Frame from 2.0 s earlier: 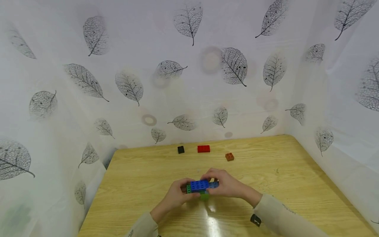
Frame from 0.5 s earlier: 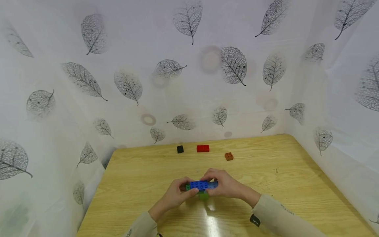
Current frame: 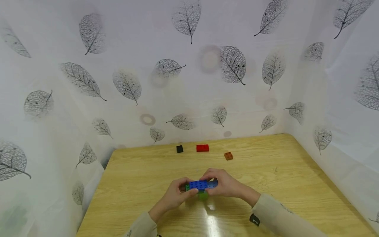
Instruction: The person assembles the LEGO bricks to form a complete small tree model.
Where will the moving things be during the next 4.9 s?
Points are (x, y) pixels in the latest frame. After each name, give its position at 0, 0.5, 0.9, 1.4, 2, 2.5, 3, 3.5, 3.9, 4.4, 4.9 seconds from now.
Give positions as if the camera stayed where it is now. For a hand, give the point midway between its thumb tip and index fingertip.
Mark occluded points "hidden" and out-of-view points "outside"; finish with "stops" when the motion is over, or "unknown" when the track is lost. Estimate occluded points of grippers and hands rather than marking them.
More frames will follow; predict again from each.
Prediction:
orange square LEGO brick: (228, 155) (228, 155) (228, 155) (228, 155) (228, 155) (228, 155) (229, 156) (229, 156) (227, 155) (221, 159) (215, 169)
right hand: (202, 187) (201, 185) (202, 184) (206, 163) (216, 154) (224, 153) (228, 155) (229, 156) (228, 156) (221, 160) (215, 171)

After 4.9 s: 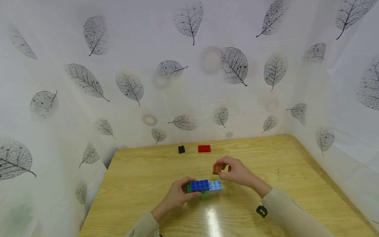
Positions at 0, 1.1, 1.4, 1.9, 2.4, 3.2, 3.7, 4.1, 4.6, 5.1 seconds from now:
orange square LEGO brick: (217, 169) (213, 182) stops
right hand: (216, 171) (212, 184) (211, 184) (211, 184) (211, 184) (211, 185) (211, 170) (212, 156) (210, 150) (209, 148)

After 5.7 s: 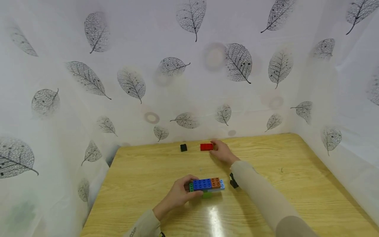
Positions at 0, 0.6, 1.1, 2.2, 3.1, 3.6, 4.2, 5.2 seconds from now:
red rectangular LEGO brick: (207, 147) (206, 149) (205, 152) (206, 171) (207, 181) stops
right hand: (211, 146) (210, 149) (209, 153) (210, 172) (211, 182) stops

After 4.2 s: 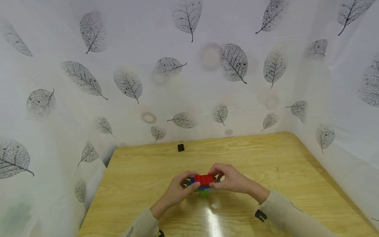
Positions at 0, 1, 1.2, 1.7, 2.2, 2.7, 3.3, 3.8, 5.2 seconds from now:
black square LEGO brick: (181, 147) (181, 147) (181, 147) (181, 147) (181, 147) (181, 147) (181, 147) (181, 149) (198, 164)
left hand: (199, 180) (199, 182) (199, 181) (193, 172) (177, 154) (177, 147) (179, 147) (180, 150) (195, 167)

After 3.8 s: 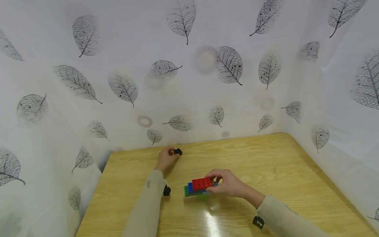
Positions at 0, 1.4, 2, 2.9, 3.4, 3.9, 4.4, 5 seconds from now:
black square LEGO brick: (178, 152) (195, 167) (200, 178) (201, 181) stops
left hand: (177, 153) (193, 169) (198, 180) (201, 182) (200, 183) (201, 184) (201, 185) (198, 189)

